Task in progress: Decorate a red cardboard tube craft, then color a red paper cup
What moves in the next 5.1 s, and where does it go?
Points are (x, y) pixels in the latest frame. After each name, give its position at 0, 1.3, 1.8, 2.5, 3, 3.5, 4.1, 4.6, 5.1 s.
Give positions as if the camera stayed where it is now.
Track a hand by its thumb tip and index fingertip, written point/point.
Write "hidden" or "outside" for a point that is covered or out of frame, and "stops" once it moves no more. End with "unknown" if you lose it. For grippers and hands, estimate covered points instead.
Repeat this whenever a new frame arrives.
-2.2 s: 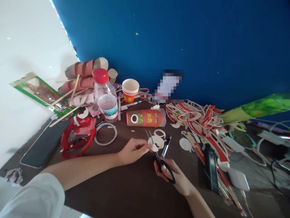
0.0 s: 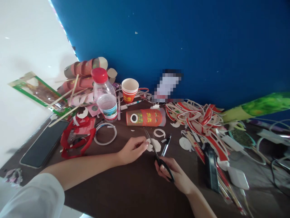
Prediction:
black-handled scissors: (159, 160) (159, 160) (159, 160) (159, 158) (159, 159) (158, 159) (157, 159) (160, 155) (165, 154)
white paper disc: (154, 145) (152, 146) (151, 144) (148, 141) (147, 140) (145, 137) (144, 136) (143, 136) (137, 135)
left hand: (152, 141)/(142, 150) (149, 139)/(143, 147) (148, 137)/(143, 146) (148, 138)/(143, 145) (148, 136)/(142, 144) (143, 133)/(141, 142) (141, 131)/(139, 143) (142, 131)/(140, 143) (152, 146)/(145, 158)
right hand: (158, 164)/(160, 172) (157, 163)/(159, 172) (157, 162)/(162, 171) (156, 160)/(161, 170) (155, 161)/(162, 170) (154, 161)/(161, 171) (153, 162)/(161, 172) (157, 158)/(160, 168) (154, 156)/(157, 157)

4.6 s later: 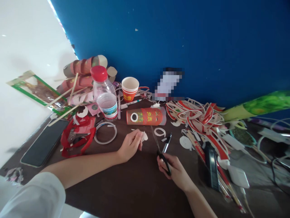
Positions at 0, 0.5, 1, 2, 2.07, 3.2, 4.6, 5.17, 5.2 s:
black-handled scissors: (160, 154) (166, 153) (161, 158) (158, 160) (158, 160) (157, 159) (159, 158) (178, 146) (180, 145)
small white cloud-shaped paper cutout: hidden (154, 154) (148, 143) (147, 141) (147, 141) (146, 140) (146, 139) (149, 139) (149, 140)
left hand: (143, 130)/(140, 142) (153, 145)/(145, 157) (148, 138)/(145, 145) (146, 137)/(144, 144) (146, 137)/(144, 144) (146, 135)/(143, 143) (146, 133)/(141, 142) (150, 137)/(149, 143) (150, 137)/(149, 143)
right hand: (157, 157)/(161, 167) (155, 155)/(157, 156) (159, 158)/(157, 168) (157, 161)/(156, 172) (157, 160)/(156, 171) (156, 161)/(156, 172) (157, 158)/(156, 169) (168, 147)/(167, 154) (170, 146)/(170, 153)

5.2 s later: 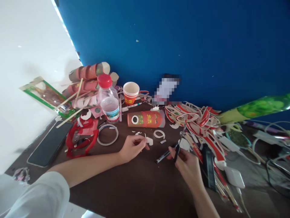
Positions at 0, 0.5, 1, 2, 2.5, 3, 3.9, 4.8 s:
black-handled scissors: (178, 146) (182, 143) (185, 140) stops
small white cloud-shaped paper cutout: (149, 141) (150, 146) (161, 148) (151, 113) (139, 115) (139, 116) hidden (136, 108)
left hand: (150, 139)/(149, 145) (148, 141)/(146, 150) (140, 133)/(141, 125) (139, 120)/(137, 124) (141, 122)/(140, 123) (141, 122)/(139, 125) (140, 122)/(140, 124) (138, 120)/(136, 120)
right hand: (169, 148)/(169, 154) (178, 142)/(174, 140) (159, 147)/(157, 146) (152, 111)/(152, 115) (142, 113)/(140, 115) (143, 114)/(141, 117) (143, 116)/(141, 118) (171, 118)/(170, 118)

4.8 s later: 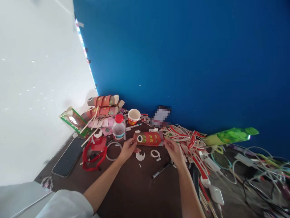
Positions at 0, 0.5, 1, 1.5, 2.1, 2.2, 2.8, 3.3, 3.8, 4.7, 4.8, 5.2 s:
white paper disc: (140, 156) (140, 156) (140, 156) (140, 156) (140, 157) (140, 157) (133, 150) hidden hidden hidden hidden (145, 127)
left hand: (139, 141)/(137, 140) (136, 139)/(135, 140) (135, 138)/(134, 138) (133, 142)/(130, 138) (140, 161)/(139, 154) (140, 160)/(139, 155) (132, 153)/(134, 148) (134, 150)/(134, 150) (132, 150)/(134, 149) (132, 148)/(135, 149) (132, 146)/(135, 144) (150, 133)/(148, 120)
right hand: (164, 141)/(164, 139) (160, 146)/(159, 144) (161, 148)/(159, 144) (158, 158)/(156, 152) (183, 157)/(183, 150) (172, 158)/(170, 154) (142, 164)/(140, 165) (145, 165)/(140, 164) (143, 154)/(139, 155) (173, 146)/(171, 142) (156, 150)/(153, 149) (134, 153)/(133, 155)

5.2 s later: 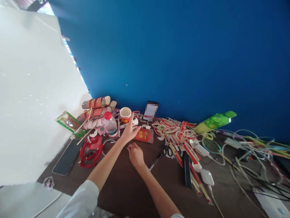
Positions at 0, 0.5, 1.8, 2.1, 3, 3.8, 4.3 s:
red chopstick packet: hidden hidden (176, 155) (163, 157) (156, 156) (153, 155) (153, 155)
left hand: (139, 126)/(136, 115) (139, 140)/(143, 139) (149, 159)/(151, 152) (151, 160)/(151, 168) (150, 158)/(148, 167) (146, 154)/(146, 161) (147, 155)/(149, 160)
right hand: (129, 148)/(128, 150) (175, 141)/(171, 136) (189, 148)/(181, 146) (175, 146)/(169, 144) (164, 147)/(154, 151) (176, 147)/(178, 146) (178, 146)/(179, 145)

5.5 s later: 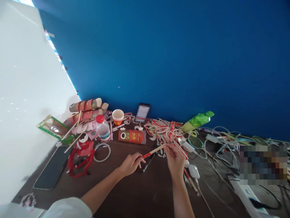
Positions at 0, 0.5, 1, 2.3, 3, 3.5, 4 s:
red chopstick packet: (146, 156) (141, 169) (137, 175) (132, 175) (143, 172) (184, 149) hidden
wooden chopstick: (158, 149) (153, 154) (155, 156) (173, 170) stops
left hand: (141, 156)/(143, 160) (150, 156)/(151, 156) (148, 156)/(149, 158) (147, 157)/(146, 158) (143, 143)/(143, 147) (124, 142)/(126, 132) unknown
right hand: (164, 145)/(164, 144) (155, 149)/(154, 148) (155, 149)/(155, 147) (153, 153)/(147, 150) (141, 169)/(140, 168) (183, 149)/(186, 142) (147, 143)/(149, 135)

